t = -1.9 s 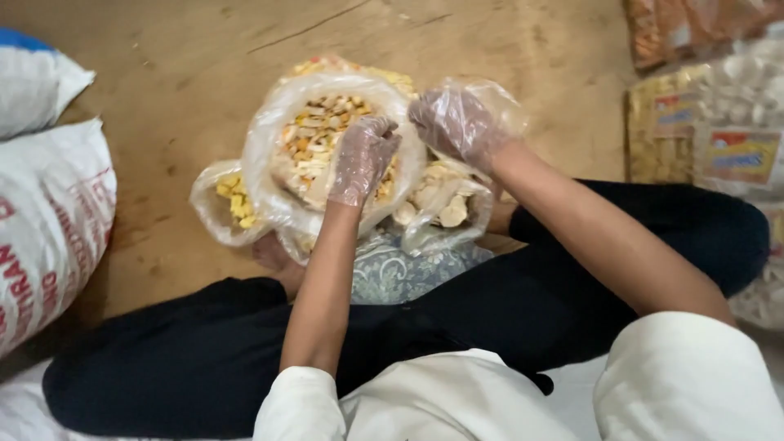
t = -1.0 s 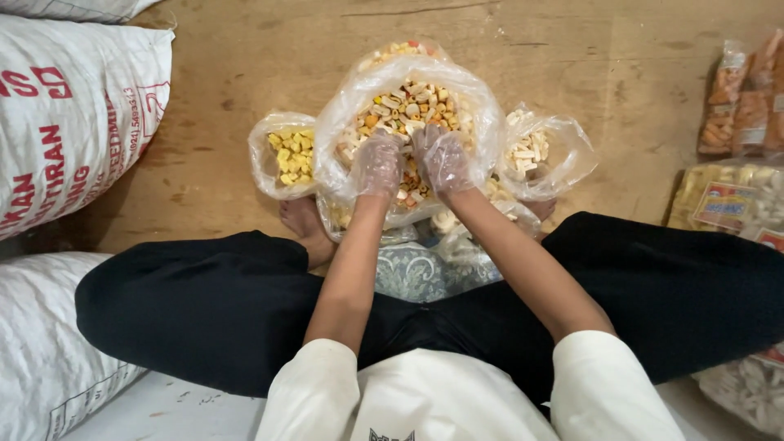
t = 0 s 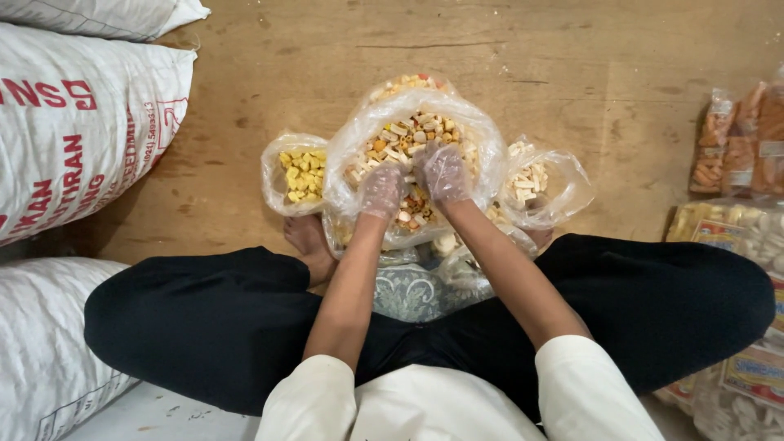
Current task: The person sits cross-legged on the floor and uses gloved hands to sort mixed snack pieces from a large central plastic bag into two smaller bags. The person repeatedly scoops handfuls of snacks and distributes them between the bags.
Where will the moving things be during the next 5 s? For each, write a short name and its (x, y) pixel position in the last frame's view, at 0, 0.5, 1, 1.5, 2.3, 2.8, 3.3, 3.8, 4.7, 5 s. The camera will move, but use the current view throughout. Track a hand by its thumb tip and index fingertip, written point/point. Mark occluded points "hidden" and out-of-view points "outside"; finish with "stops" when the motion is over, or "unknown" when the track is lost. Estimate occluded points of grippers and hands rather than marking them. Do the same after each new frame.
handful of white snack sticks: hidden (410, 157) (448, 171) (454, 172) hidden hidden hidden hidden hidden hidden
handful of white snack sticks: hidden hidden hidden hidden hidden hidden hidden hidden (373, 181) (395, 175)
left hand: (400, 186)/(405, 184) (418, 174)/(422, 165) (451, 180)/(449, 172) (459, 177)/(449, 172) (415, 162)/(414, 155) (366, 170)/(370, 169) (363, 185)/(364, 184) (374, 186)/(374, 184) (377, 193)/(379, 189) (406, 190)/(402, 185)
right hand: (416, 166)/(421, 168) (443, 147)/(448, 145) (498, 166)/(507, 162) (513, 177)/(496, 169) (466, 163)/(459, 171) (408, 185)/(412, 185) (393, 190)/(399, 190) (390, 184)/(397, 184) (393, 169)/(398, 170) (424, 158)/(424, 170)

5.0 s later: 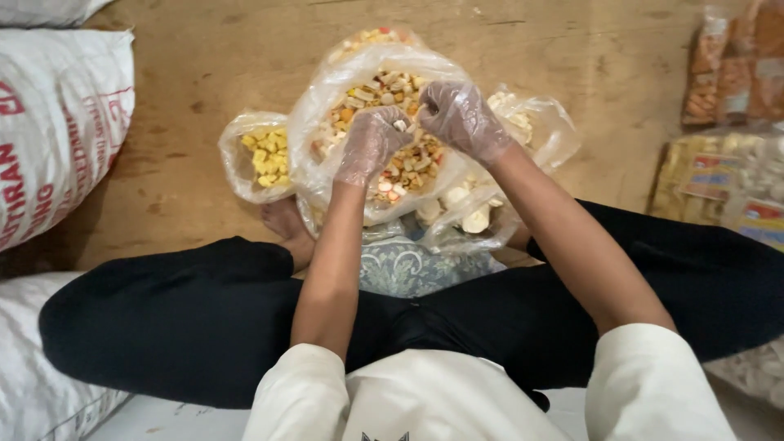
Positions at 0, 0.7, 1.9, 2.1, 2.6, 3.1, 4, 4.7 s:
handful of white snack sticks: (401, 125) (469, 148) hidden hidden hidden hidden hidden hidden
handful of white snack sticks: hidden hidden hidden hidden hidden hidden (415, 110) (496, 109)
left hand: (414, 140)/(410, 135) (467, 162)/(457, 162) (398, 114)/(398, 103) (369, 113)/(373, 107) (379, 141)/(381, 142) (375, 147)/(382, 148) (432, 123)/(427, 107) (494, 116)/(501, 99)
right hand: (429, 103)/(431, 116) (546, 125)/(546, 124) (453, 136)/(458, 135) (434, 136)/(437, 138) (407, 149)/(410, 152) (405, 153)/(407, 153) (429, 111)/(429, 109) (529, 86)/(528, 86)

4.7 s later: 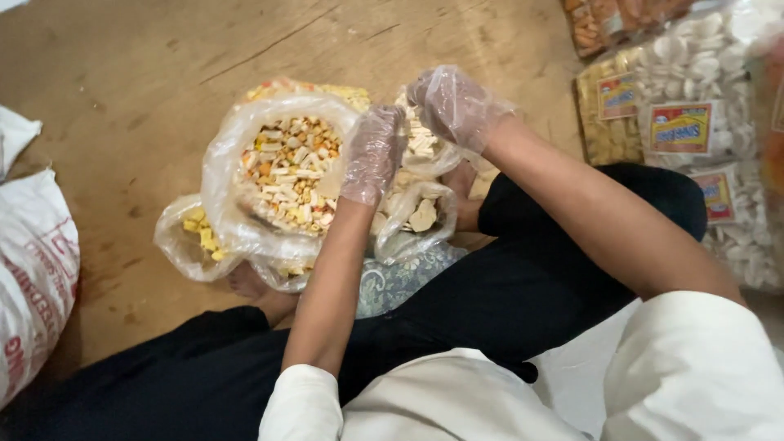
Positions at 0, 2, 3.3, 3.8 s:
left hand: (403, 133)/(402, 116) (293, 181)/(295, 174) (330, 161)/(328, 146) (385, 135)/(383, 119)
right hand: (421, 96)/(421, 96) (292, 185)/(299, 184) (348, 142)/(360, 138) (399, 101)/(414, 100)

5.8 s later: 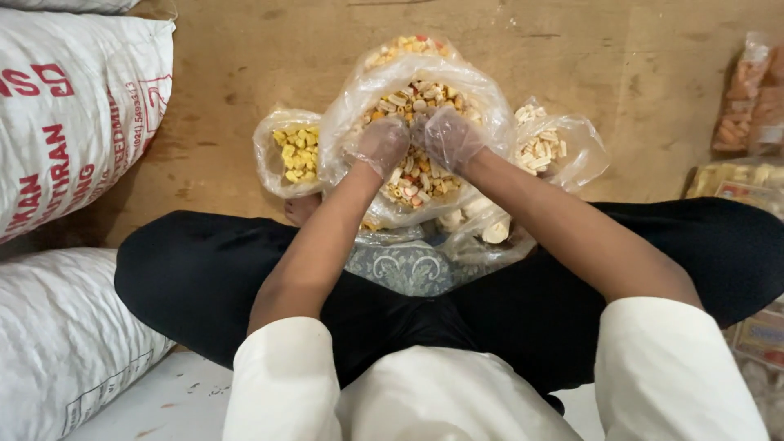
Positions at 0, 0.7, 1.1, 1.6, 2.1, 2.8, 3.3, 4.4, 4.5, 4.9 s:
left hand: (403, 132)/(399, 137) (400, 135)/(396, 139) (402, 130)/(397, 132) (422, 153)/(423, 130) (437, 161)/(440, 149) (436, 157)/(455, 137) (431, 152)/(440, 143) (405, 173)/(401, 175) (407, 174)/(403, 178) (409, 177)/(406, 184)
right hand: (441, 98)/(429, 90) (426, 132)/(415, 122) (422, 126)/(422, 133) (452, 129)/(453, 121) (458, 132)/(460, 141) (520, 129)/(525, 141) (458, 139)/(472, 131) (427, 174)/(438, 169) stops

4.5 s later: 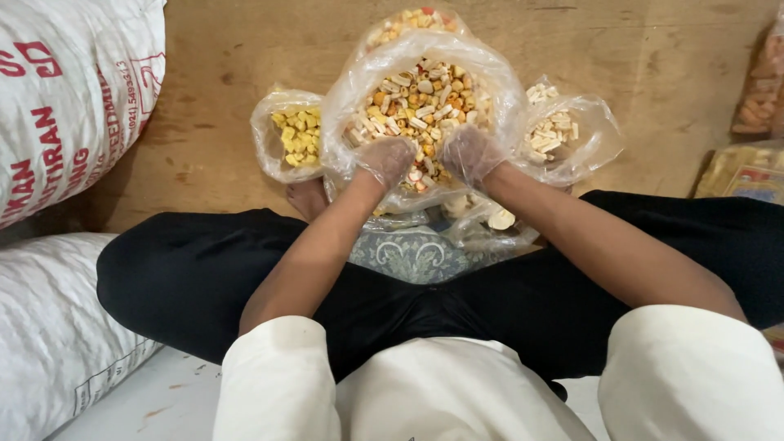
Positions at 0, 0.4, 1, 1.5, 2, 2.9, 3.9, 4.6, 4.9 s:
left hand: (402, 160)/(398, 164) (404, 163)/(401, 171) (417, 155)/(414, 146) (426, 140)/(417, 130) (431, 146)/(443, 138) (426, 138)/(430, 134) (402, 137)/(396, 129) (417, 134)/(416, 145) (419, 150)/(417, 146)
right hand: (421, 162)/(432, 157) (418, 158)/(428, 156) (422, 133)/(433, 139) (448, 116)/(455, 129) (482, 109)/(490, 110) (474, 111)/(484, 121) (456, 98)/(458, 107) (457, 157)/(456, 159) (453, 157)/(452, 158)

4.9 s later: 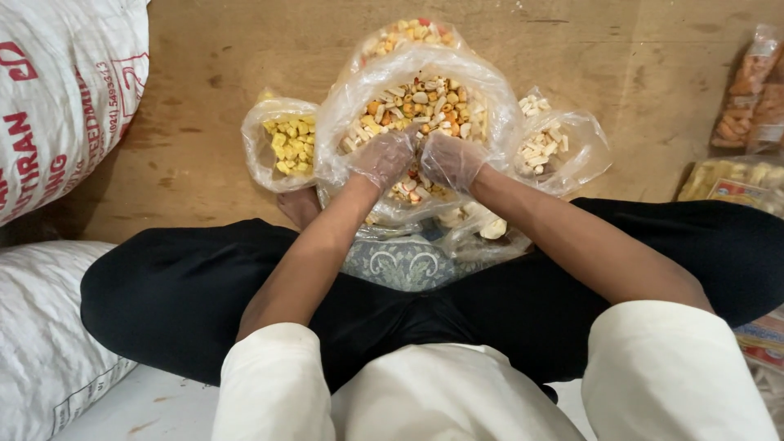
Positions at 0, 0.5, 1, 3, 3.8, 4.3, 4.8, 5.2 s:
handful of white snack sticks: hidden hidden (416, 127) (473, 137) hidden hidden hidden hidden
left hand: (412, 144)/(410, 141) (402, 145)/(402, 146) (409, 141)/(411, 139) (447, 139)/(459, 132) (437, 122)/(433, 116) (410, 108)/(409, 111) (411, 127)/(404, 127) (420, 134)/(418, 140)
right hand: (446, 153)/(445, 154) (442, 148)/(440, 148) (436, 112)/(427, 113) (506, 110)/(507, 117) (447, 109)/(450, 106) (442, 114)/(450, 127) (457, 94)/(475, 88) (458, 84)/(472, 83)

